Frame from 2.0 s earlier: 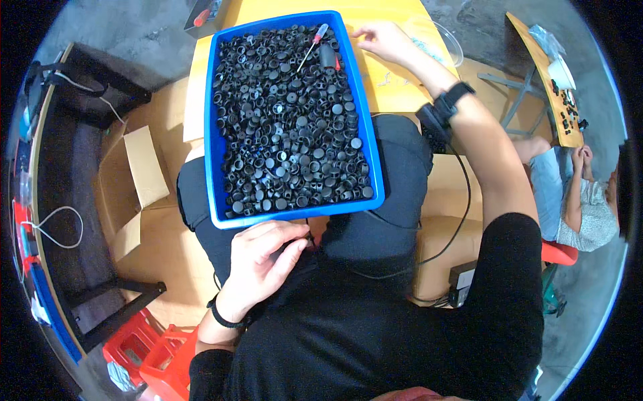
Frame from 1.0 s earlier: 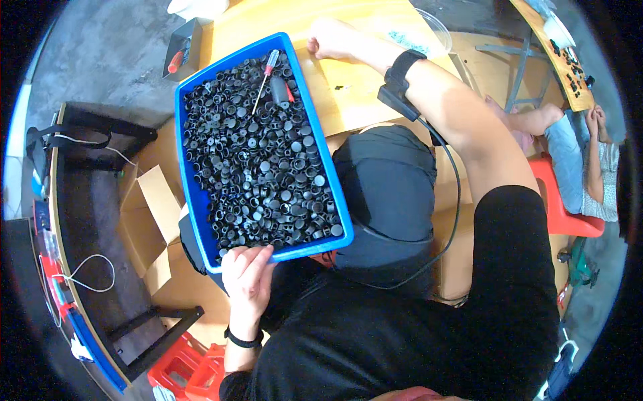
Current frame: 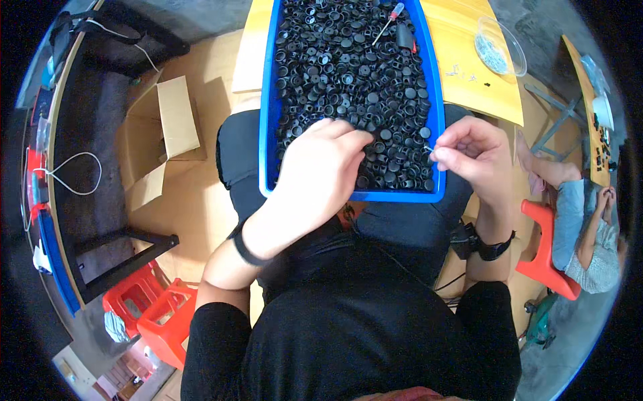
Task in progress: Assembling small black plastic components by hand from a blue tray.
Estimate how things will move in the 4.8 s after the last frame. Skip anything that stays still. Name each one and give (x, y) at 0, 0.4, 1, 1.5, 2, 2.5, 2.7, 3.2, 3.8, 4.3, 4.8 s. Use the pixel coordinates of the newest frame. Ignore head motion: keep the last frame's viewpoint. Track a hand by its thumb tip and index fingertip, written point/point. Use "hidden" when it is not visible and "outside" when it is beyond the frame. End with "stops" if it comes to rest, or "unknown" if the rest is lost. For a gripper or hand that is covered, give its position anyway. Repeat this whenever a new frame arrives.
small metal spring: (428, 148) (410, 158) (374, 182) (336, 182) (302, 182) (317, 213) (324, 229) (339, 241) hidden hidden hidden
black plastic plunger cap: hidden (358, 146) (367, 182) (344, 203) (294, 183) (306, 214) (312, 227) (327, 242) (331, 251) (332, 251) (339, 260)
black plastic slotted housing: hidden hidden hidden hidden hidden (326, 194) (331, 220) (356, 239) (346, 244) (347, 242) (348, 261)
left hand: (357, 156)/(364, 142) (365, 147)/(369, 140) (366, 195)/(368, 174) (339, 211)/(343, 193) (292, 195)/(291, 173) (304, 227)/(306, 198) (306, 239)/(311, 209) (322, 255)/(321, 224) (330, 267)/(322, 245) (329, 265)/(322, 248) (343, 286)/(336, 257)
right hand: (438, 153)/(441, 142) (415, 164)/(419, 151) (381, 183)/(390, 173) (357, 196)/(358, 182) (357, 132)/(359, 129) (342, 207)/(339, 197) (349, 229)/(343, 211) (359, 253)/(356, 224) (347, 261)/(342, 227) (347, 258)/(342, 228) (350, 267)/(341, 247)

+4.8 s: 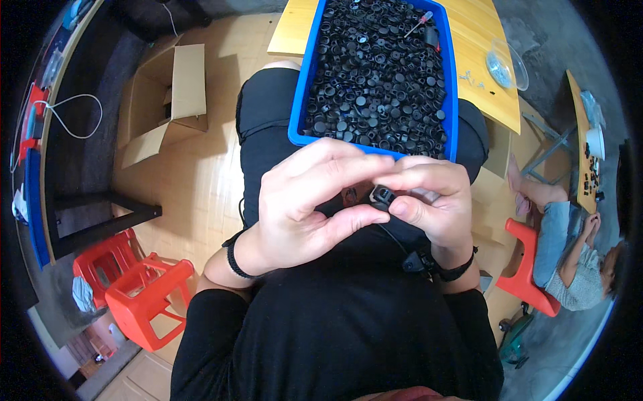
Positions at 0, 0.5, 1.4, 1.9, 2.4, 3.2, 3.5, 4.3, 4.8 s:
small metal spring: hidden hidden hidden hidden hidden (443, 133) (422, 133) (397, 157) (382, 171)
black plastic plunger cap: hidden hidden hidden hidden hidden (411, 130) (415, 136) (386, 154) (376, 166)
left hand: (383, 218)/(384, 178) (389, 195)/(399, 171) (400, 171)/(405, 153) (381, 165)/(386, 149) (364, 125)/(365, 111) (405, 141)/(421, 102) (411, 146)/(425, 100) (383, 161)/(397, 118) (373, 172)/(388, 137)
right hand: (384, 206)/(381, 180) (391, 196)/(382, 185) (478, 80)/(480, 75) (448, 65)/(451, 64) (459, 64)/(460, 63) (450, 127)/(452, 121) (427, 135)/(431, 131) (397, 159)/(405, 154) (387, 172)/(388, 166)

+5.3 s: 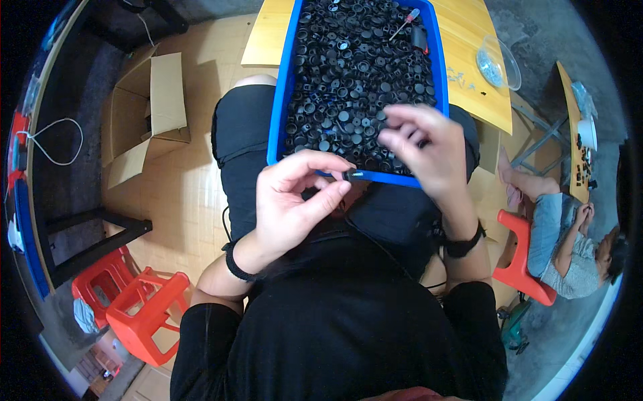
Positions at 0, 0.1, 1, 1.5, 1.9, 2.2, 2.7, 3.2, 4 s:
small metal spring: (358, 174) (350, 173) (371, 189) hidden hidden hidden hidden hidden hidden
black plastic plunger cap: (348, 175) (341, 172) (360, 190) (374, 204) (372, 203) (375, 204) (376, 211) (375, 216) hidden
black plastic slotted housing: hidden hidden (377, 178) (387, 199) (384, 199) (386, 200) (384, 208) (383, 218) hidden
left hand: (345, 187)/(347, 167) (338, 183)/(338, 160) (353, 203)/(357, 174) (364, 219)/(363, 196) (366, 218)/(363, 194) (366, 220)/(364, 199) (369, 223)/(370, 207) (378, 235)/(378, 191) (394, 201)/(397, 181)
right hand: (384, 145)/(386, 123) (396, 121)/(398, 102) (381, 194)/(379, 166) (391, 209)/(389, 179) (388, 209)/(386, 179) (388, 209)/(386, 183) (387, 214)/(386, 192) (386, 222)/(381, 201) (514, 140)/(519, 135)

